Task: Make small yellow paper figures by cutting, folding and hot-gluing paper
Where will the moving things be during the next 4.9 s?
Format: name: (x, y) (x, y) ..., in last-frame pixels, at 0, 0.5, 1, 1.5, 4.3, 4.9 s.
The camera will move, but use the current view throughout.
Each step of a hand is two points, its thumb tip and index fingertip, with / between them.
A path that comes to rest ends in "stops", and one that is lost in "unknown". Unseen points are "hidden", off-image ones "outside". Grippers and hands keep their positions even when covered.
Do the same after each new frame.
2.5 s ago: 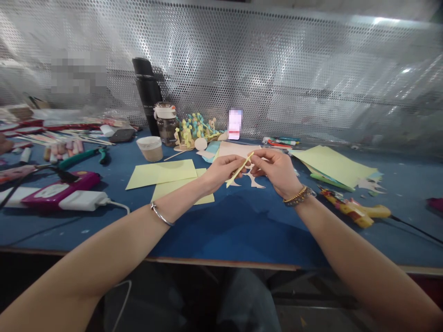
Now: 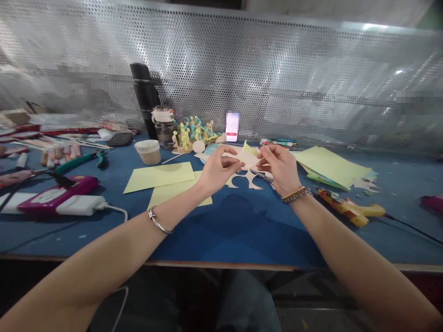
small folded yellow paper figure: (248, 151) (241, 152) (242, 154) (242, 154) (232, 151) (231, 151)
yellow hot glue gun: (353, 210) (353, 210) (353, 210) (353, 210) (377, 154) (270, 160)
left hand: (243, 164)/(236, 156) (243, 164)/(241, 161) (243, 165)/(240, 157) (244, 166)/(242, 159) (234, 160)/(232, 159) (232, 159)/(231, 158)
right hand: (263, 147)/(260, 152) (251, 157)/(250, 154) (246, 160)/(244, 158) (245, 160)/(245, 162) (348, 167)/(346, 158) (257, 162)/(257, 173)

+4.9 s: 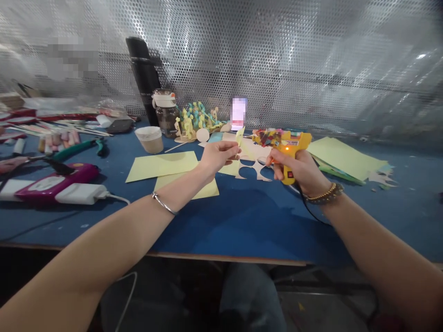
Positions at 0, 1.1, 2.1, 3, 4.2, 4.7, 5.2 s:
small folded yellow paper figure: (239, 138) (242, 137) (242, 137) (240, 135) (251, 136) stops
yellow hot glue gun: (287, 148) (287, 149) (287, 150) (284, 203) (272, 216) stops
left hand: (241, 147)/(239, 146) (243, 147)/(241, 147) (242, 147)/(241, 146) (242, 145)/(240, 144) (253, 147)/(250, 146) stops
right hand: (271, 151)/(270, 163) (269, 153)/(277, 166) (269, 153)/(276, 166) (283, 208)/(280, 199) (255, 148)/(259, 150) stops

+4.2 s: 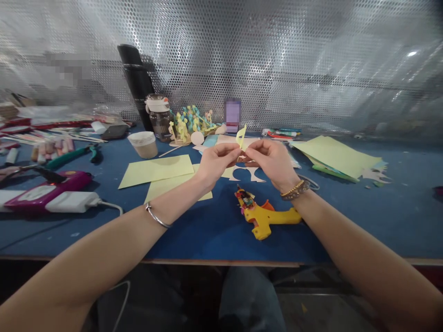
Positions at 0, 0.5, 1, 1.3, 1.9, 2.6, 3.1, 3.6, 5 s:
right hand: (245, 151)/(249, 152) (245, 149)/(248, 150) (244, 149)/(248, 150) (244, 149)/(246, 150) (242, 150)/(245, 150) (242, 150)/(243, 151) (243, 150)/(240, 149) (244, 152)/(237, 150) (244, 147)/(242, 149)

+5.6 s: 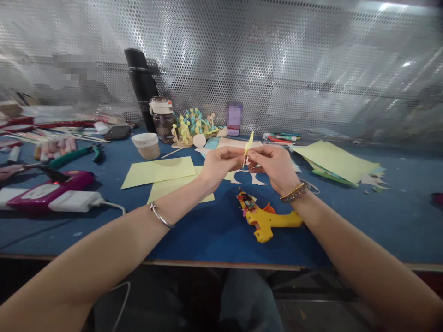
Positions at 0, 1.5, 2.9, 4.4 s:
small folded yellow paper figure: (248, 148) (250, 137) (242, 141) (239, 140)
left hand: (248, 157)/(245, 153) (229, 142)/(231, 138) (248, 156)/(243, 148) (245, 152)/(241, 146)

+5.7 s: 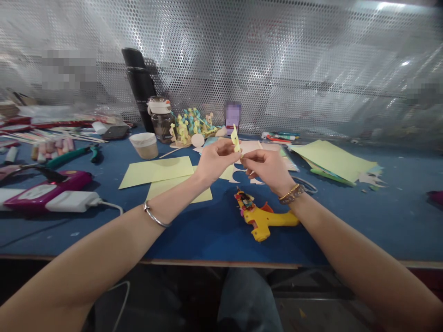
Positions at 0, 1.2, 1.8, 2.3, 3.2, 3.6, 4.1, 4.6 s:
small folded yellow paper figure: (236, 141) (228, 141) (222, 141) (223, 141) (226, 142) stops
yellow hot glue gun: (263, 219) (263, 219) (249, 213) (276, 153) (275, 159) stops
left hand: (242, 155)/(242, 144) (235, 153)/(235, 144) (229, 153)/(228, 144) (230, 152)/(230, 144) (233, 154)/(232, 146) stops
right hand: (242, 161)/(241, 162) (282, 214)/(264, 195) (268, 214)/(253, 202) (264, 155)/(262, 162) (259, 164)/(268, 174) stops

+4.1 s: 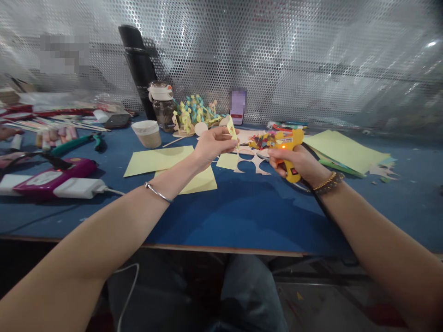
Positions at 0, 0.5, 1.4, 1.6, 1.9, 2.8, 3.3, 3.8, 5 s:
small folded yellow paper figure: (232, 129) (232, 129) (235, 131) (235, 131) (237, 130) (243, 134) (243, 135) (244, 136) (244, 139)
yellow hot glue gun: (285, 145) (284, 146) (344, 184) (357, 192) stops
left hand: (239, 143)/(239, 134) (239, 143)/(239, 134) (243, 144)/(242, 135) (243, 145)/(243, 136) (245, 143)/(245, 134) (250, 148)/(250, 138) (249, 149)/(250, 139) (249, 150)/(250, 140) (249, 152)/(249, 142)

